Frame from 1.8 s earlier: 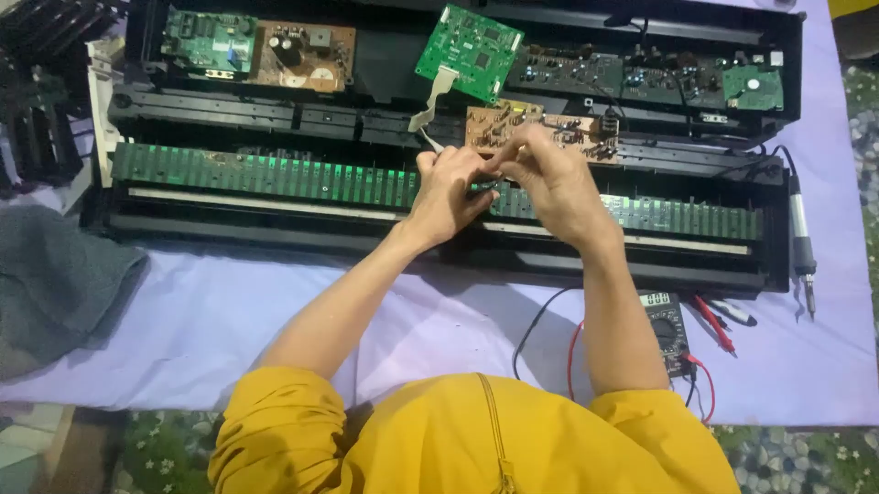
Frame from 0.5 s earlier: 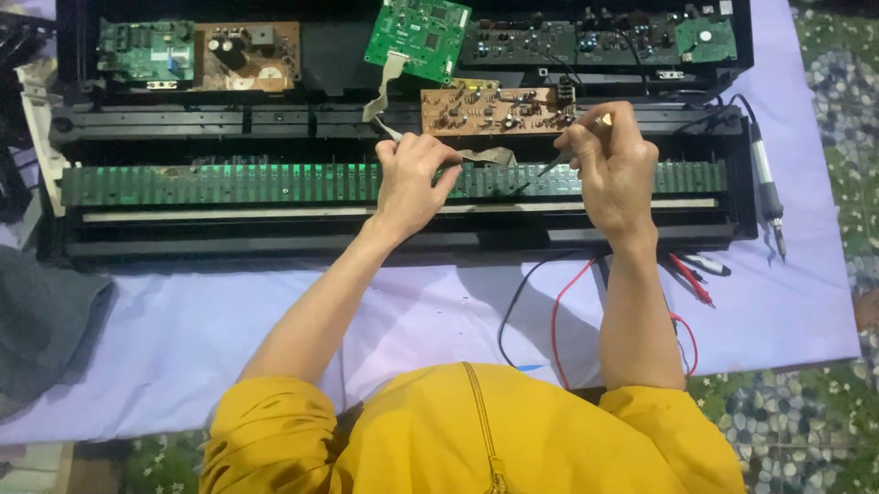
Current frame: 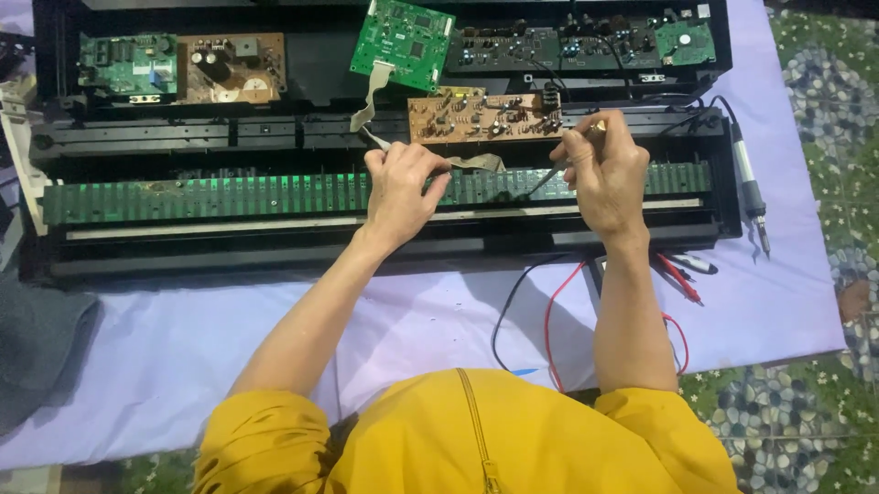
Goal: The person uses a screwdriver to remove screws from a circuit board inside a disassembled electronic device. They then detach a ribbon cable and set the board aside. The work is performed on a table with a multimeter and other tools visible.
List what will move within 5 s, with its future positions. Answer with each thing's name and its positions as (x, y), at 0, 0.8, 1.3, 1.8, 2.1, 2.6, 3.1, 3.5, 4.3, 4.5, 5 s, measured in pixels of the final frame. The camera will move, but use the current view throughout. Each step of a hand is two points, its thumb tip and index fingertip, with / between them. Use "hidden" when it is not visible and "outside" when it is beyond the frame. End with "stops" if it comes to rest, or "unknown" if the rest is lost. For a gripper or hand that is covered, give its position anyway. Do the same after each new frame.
screwdriver: (562, 162) (560, 173) (558, 180) (549, 179) (538, 187) (541, 185) (539, 165) (555, 167) (568, 168) stops
left hand: (447, 178)/(446, 169) (447, 179)/(446, 169) (447, 177)/(446, 168) (448, 177)/(447, 168) (448, 178)/(447, 169) (451, 180)/(454, 165) (529, 196)/(524, 190) (530, 198)/(525, 189) (527, 208)/(526, 182) stops
right hand: (570, 127)/(572, 134) (563, 142)/(576, 143) (633, 131)/(597, 157) (595, 120)/(560, 157) (564, 130)/(576, 178) (563, 120)/(545, 167) (525, 121)/(546, 145) (562, 148)/(554, 138) (583, 154)/(574, 136) stops

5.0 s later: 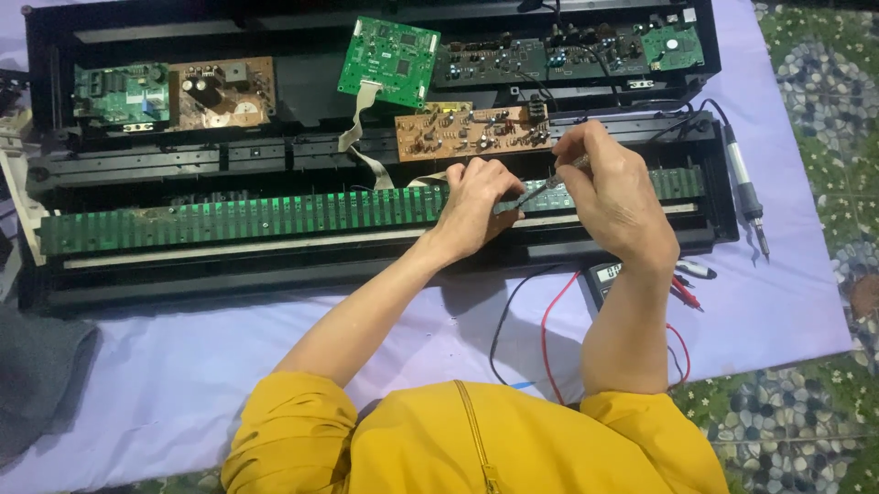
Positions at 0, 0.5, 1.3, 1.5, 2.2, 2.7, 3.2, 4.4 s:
screwdriver: (552, 181) (551, 182) (537, 183) (531, 189) (542, 187) (549, 183) (539, 190) (543, 179)
left hand: (521, 220)/(519, 195) (518, 221)/(518, 195) (517, 207)/(516, 201) stops
right hand: (568, 169)/(556, 149) (565, 168)/(556, 151) (547, 146)/(548, 150) (534, 166)/(525, 167) (553, 161)/(533, 154) (559, 147)/(565, 152) (537, 160)/(548, 156) (544, 160)/(566, 160)

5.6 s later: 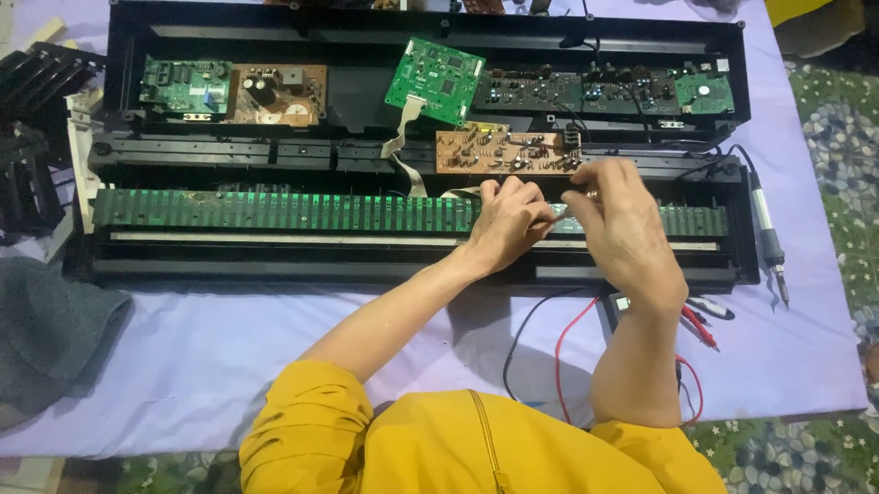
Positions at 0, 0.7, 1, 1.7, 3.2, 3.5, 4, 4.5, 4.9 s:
left hand: (546, 221)/(543, 223) (545, 225)/(543, 223) (547, 223)/(544, 223) (547, 221)/(542, 222) (548, 222)/(543, 221) (549, 224)/(542, 221) (550, 228)/(543, 221) (546, 242)/(548, 211) (550, 242)/(546, 221)
right hand: (570, 189)/(575, 182) (580, 187)/(580, 184) (593, 183)/(588, 191) (592, 178)/(598, 181) (586, 193)/(579, 186) (590, 183)/(583, 178) (587, 168)/(583, 169) (578, 156)/(560, 180) (592, 160)/(586, 210)

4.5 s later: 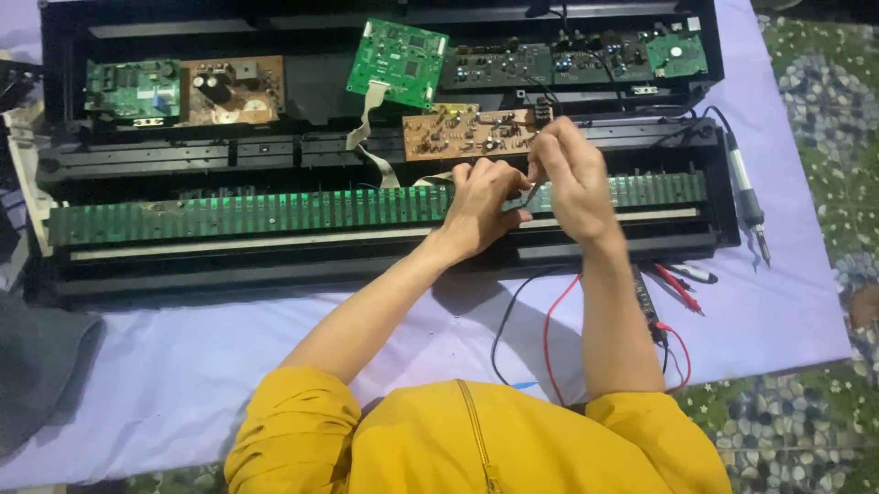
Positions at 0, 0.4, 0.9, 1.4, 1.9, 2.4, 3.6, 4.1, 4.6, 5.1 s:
screwdriver: (536, 185) (538, 195) (534, 187) (532, 197) (555, 181) (548, 181) (544, 185) (543, 183) (539, 189) (548, 182)
left hand: (523, 222)/(523, 191) (527, 222)/(521, 201) (523, 208)/(520, 201) (522, 207)/(521, 204) (523, 204)/(518, 204) (523, 206)/(518, 204) (523, 221)/(520, 199) stops
right hand: (544, 132)/(528, 159) (558, 135)/(557, 188) (545, 118)/(516, 149) (541, 130)/(530, 163) (562, 155)/(577, 143) (546, 146)/(564, 155) (558, 161)/(550, 149) (550, 151)/(548, 150) (535, 160)/(545, 160) (555, 163)/(554, 155)

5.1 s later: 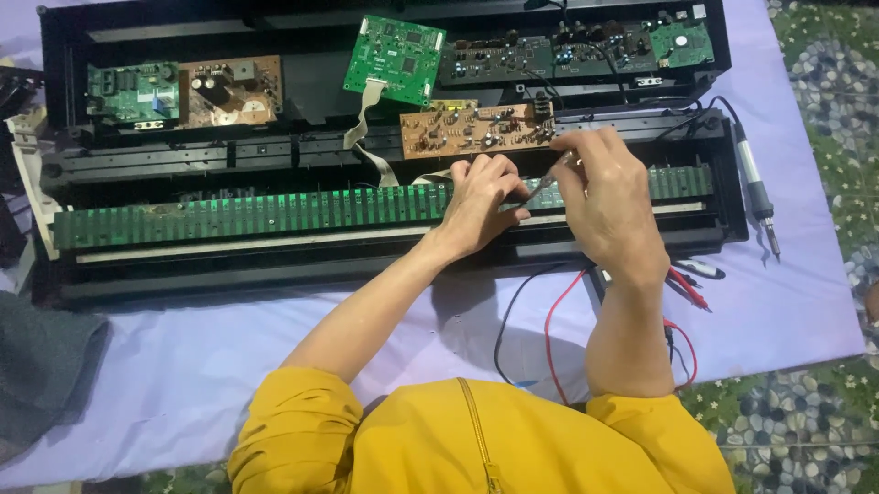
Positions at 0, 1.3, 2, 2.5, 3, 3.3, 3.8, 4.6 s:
right hand: (554, 159)/(553, 151) (539, 144)/(542, 151) (531, 147)/(543, 140) (538, 146)/(542, 137) (564, 158)/(553, 144) (572, 151)/(563, 137) (573, 150)/(565, 138) (567, 155)/(565, 143)

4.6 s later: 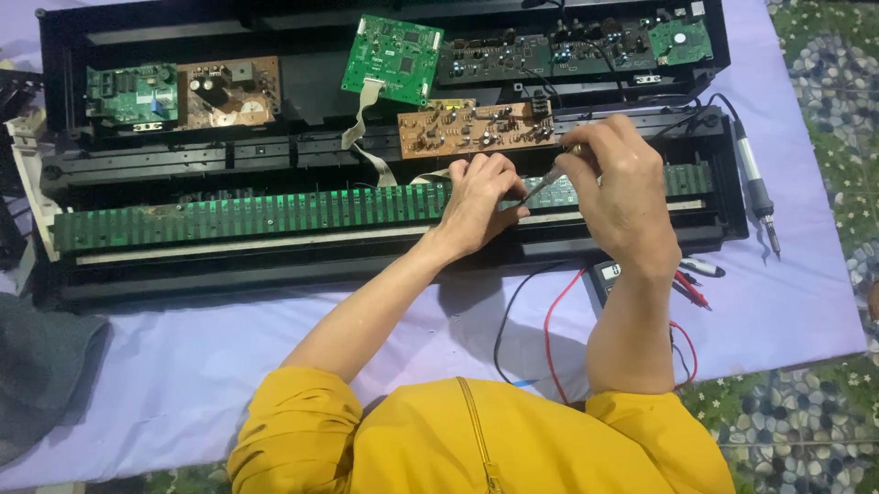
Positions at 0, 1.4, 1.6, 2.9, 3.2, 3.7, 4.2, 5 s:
right hand: (567, 153)/(564, 140) (560, 164)/(525, 151) (554, 155)/(547, 145) (565, 145)/(569, 140) (559, 155)/(546, 138) (540, 154)/(541, 132) (550, 146)/(567, 151) (554, 170)/(532, 152)

